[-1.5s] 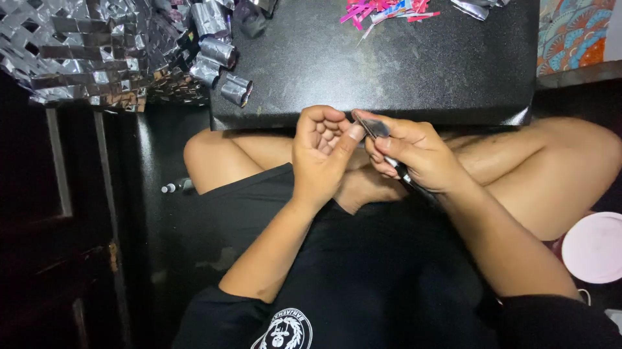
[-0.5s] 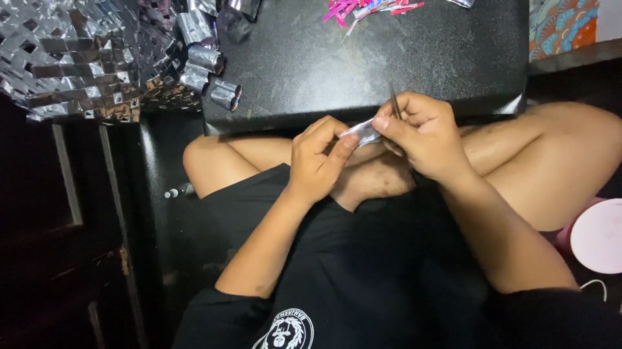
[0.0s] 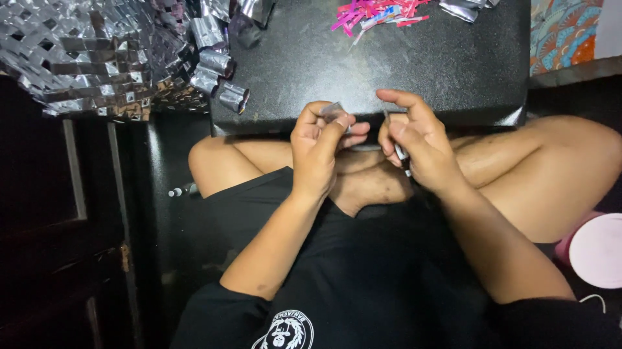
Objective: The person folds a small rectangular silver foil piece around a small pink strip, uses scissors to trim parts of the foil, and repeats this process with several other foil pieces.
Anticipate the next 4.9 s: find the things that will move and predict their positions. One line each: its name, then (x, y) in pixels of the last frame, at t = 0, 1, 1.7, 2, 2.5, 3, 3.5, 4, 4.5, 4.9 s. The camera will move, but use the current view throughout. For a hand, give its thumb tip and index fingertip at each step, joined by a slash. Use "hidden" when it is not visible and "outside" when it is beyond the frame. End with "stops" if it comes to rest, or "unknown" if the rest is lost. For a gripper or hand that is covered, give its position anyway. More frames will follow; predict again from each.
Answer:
black and grey scissors: (406, 167) (459, 88) (456, 79) stops
small silver foil piece: (334, 114) (356, 129) (357, 124) (360, 126) (362, 125) (359, 126) (363, 127) (364, 131) (368, 134) (369, 142)
left hand: (344, 117)/(336, 115) (352, 147)/(349, 133) (362, 136)/(348, 102) (364, 139)/(360, 104) (366, 134)/(356, 92) (366, 136)/(354, 95) (367, 138)/(362, 98) (371, 148)/(369, 103) (376, 147)/(384, 115) (378, 150)/(386, 127)
right hand: (395, 123)/(379, 95) (423, 79)/(415, 45) (372, 131)/(377, 122) (368, 134)/(374, 124) (369, 133)/(375, 120) (366, 135)/(371, 125) (367, 135)/(374, 134) (370, 135)/(377, 124) (375, 132)/(380, 123) (372, 137)/(379, 125)

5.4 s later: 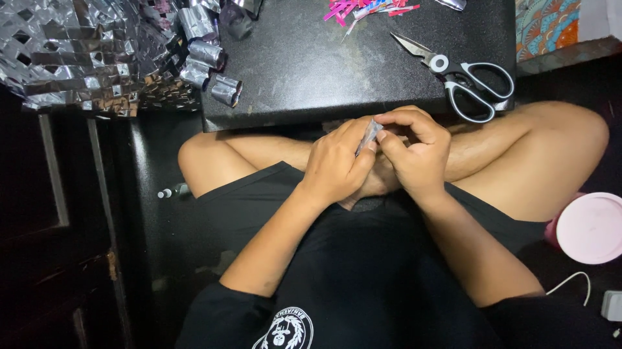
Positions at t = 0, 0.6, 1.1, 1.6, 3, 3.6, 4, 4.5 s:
small silver foil piece: (369, 136) (375, 122) (377, 118) (381, 120) (379, 122) (371, 136) (372, 169) (374, 192)
left hand: (375, 144)/(378, 122) (372, 133)/(378, 109) (365, 126)/(378, 105) (386, 135)/(378, 105) (377, 136)/(368, 131) (350, 123)/(364, 125) (358, 155)/(355, 168) (358, 183)/(355, 197)
right hand: (379, 134)/(378, 123) (384, 123)/(387, 113) (381, 126)/(386, 112) (392, 119)/(396, 115) (403, 118)/(393, 126) (392, 130)/(387, 136) (395, 165)/(385, 171) (388, 203)/(392, 192)

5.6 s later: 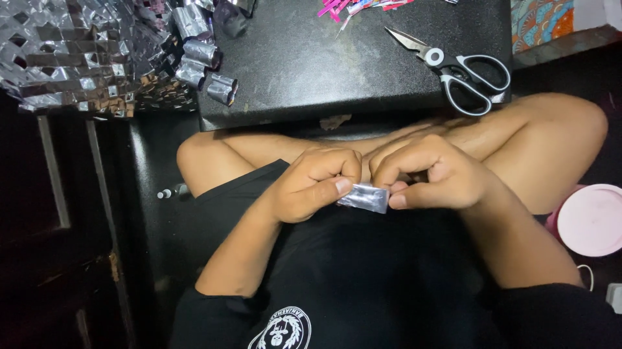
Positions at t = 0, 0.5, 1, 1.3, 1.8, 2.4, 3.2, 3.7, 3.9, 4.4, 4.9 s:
small silver foil piece: (364, 198) (382, 204) (385, 197) (386, 186) (356, 165) (373, 136) (366, 130) (354, 151) (361, 172) (367, 152) (366, 146)
left hand: (355, 181)/(345, 198) (356, 197)/(355, 213) (365, 211)/(362, 212) (382, 215)/(373, 203) (352, 165)/(331, 176) (358, 154)/(358, 141) (354, 142)/(350, 129) (350, 162)/(334, 156) (352, 191)/(342, 179) (361, 166)/(359, 146) (354, 151)/(351, 139)
right hand: (383, 205)/(387, 206) (385, 211)/(400, 200) (374, 181)/(397, 167) (384, 160)/(403, 163) (365, 161)/(383, 175) (391, 120)/(380, 119) (370, 147)/(373, 128) (371, 159)/(373, 155) (378, 164)/(384, 174) (380, 145)/(384, 153) (369, 159)/(370, 136)

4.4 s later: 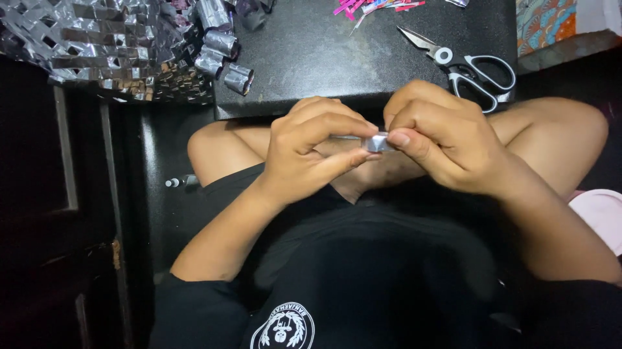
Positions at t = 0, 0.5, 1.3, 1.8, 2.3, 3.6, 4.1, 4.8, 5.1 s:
black and grey scissors: (455, 65) (455, 65) (455, 65) (455, 65) (455, 65) (455, 65) (455, 65) (421, 115) (412, 136)
small silver foil piece: (377, 142) (377, 136) (383, 191) (398, 129) (414, 102) (386, 114) (371, 86) (361, 79) (370, 92)
left hand: (371, 157)/(370, 136) (365, 141)/(363, 127) (363, 196)/(353, 190) (380, 152)/(376, 144) (395, 123)/(398, 104) (375, 126)/(365, 113) (352, 97)/(350, 86) (346, 95)/(340, 95) (361, 101)/(351, 102)
right hand: (391, 135)/(394, 144) (379, 150)/(382, 125) (413, 202)/(402, 187) (409, 141)/(411, 102) (415, 110)/(419, 81) (396, 122)/(416, 108) (401, 55)/(414, 20) (382, 101)/(390, 37) (375, 98)/(354, 83)

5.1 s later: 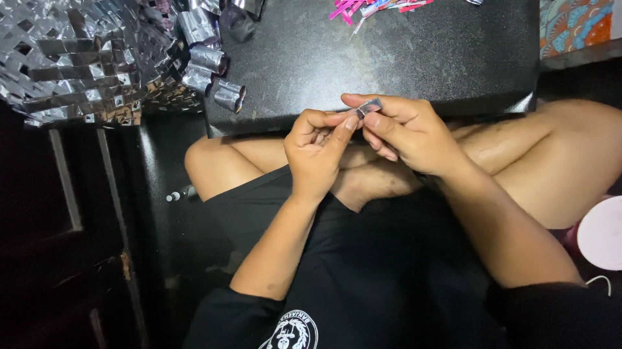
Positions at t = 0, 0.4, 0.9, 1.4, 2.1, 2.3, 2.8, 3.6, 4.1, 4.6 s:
black and grey scissors: (408, 160) (412, 160) (419, 158) (419, 157) (430, 151) (420, 155) (416, 162) (417, 158) (470, 119) (461, 64)
small silver foil piece: (365, 110) (365, 117) (369, 115) (365, 114) (333, 104) (321, 96) (369, 115) (368, 111) (333, 86) (363, 45)
left hand: (356, 119)/(347, 120) (359, 122)/(338, 143) (355, 124)/(331, 148) (371, 118)/(364, 120) (326, 98)/(316, 104) (331, 102)/(320, 98) (362, 125)/(345, 79) (363, 123)/(349, 123) (320, 100)/(310, 90) (354, 63)/(348, 44)
right hand: (371, 115)/(349, 100) (375, 115)/(355, 99) (392, 108)/(370, 97) (391, 106)/(370, 94) (418, 96)/(397, 75) (396, 114)/(380, 83) (380, 128)/(361, 93) (388, 112)/(369, 96) (456, 65)/(452, 44) (390, 53)/(393, 17)

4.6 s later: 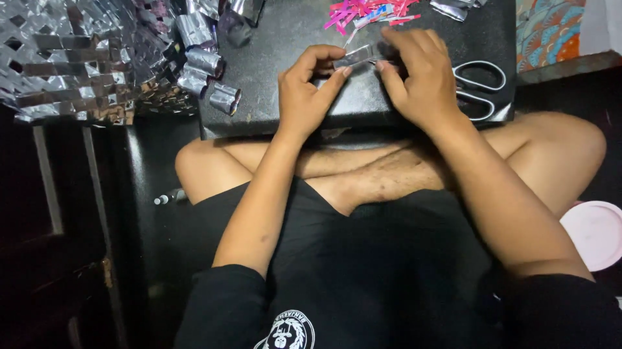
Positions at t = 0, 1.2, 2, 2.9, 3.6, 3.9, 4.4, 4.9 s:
small silver foil piece: (356, 57) (398, 48) hidden hidden hidden hidden hidden hidden
small silver foil piece: (234, 30) (234, 30) (239, 40) (366, 111) (372, 93) (376, 86) (374, 89) (374, 91)
left hand: (347, 74)/(341, 56) (357, 81)/(350, 48) (268, 39)/(246, 18) (359, 113)/(356, 110) (367, 109)/(362, 70) (362, 91)/(361, 84) (360, 91)/(362, 77) (350, 90)/(357, 81)
right hand: (381, 65)/(384, 31) (401, 55)/(407, 47) (467, 33)/(470, 26) (384, 113)/(377, 109) (382, 103)/(383, 66) (386, 89)/(383, 69) (387, 89)/(384, 81) (394, 86)/(383, 81)

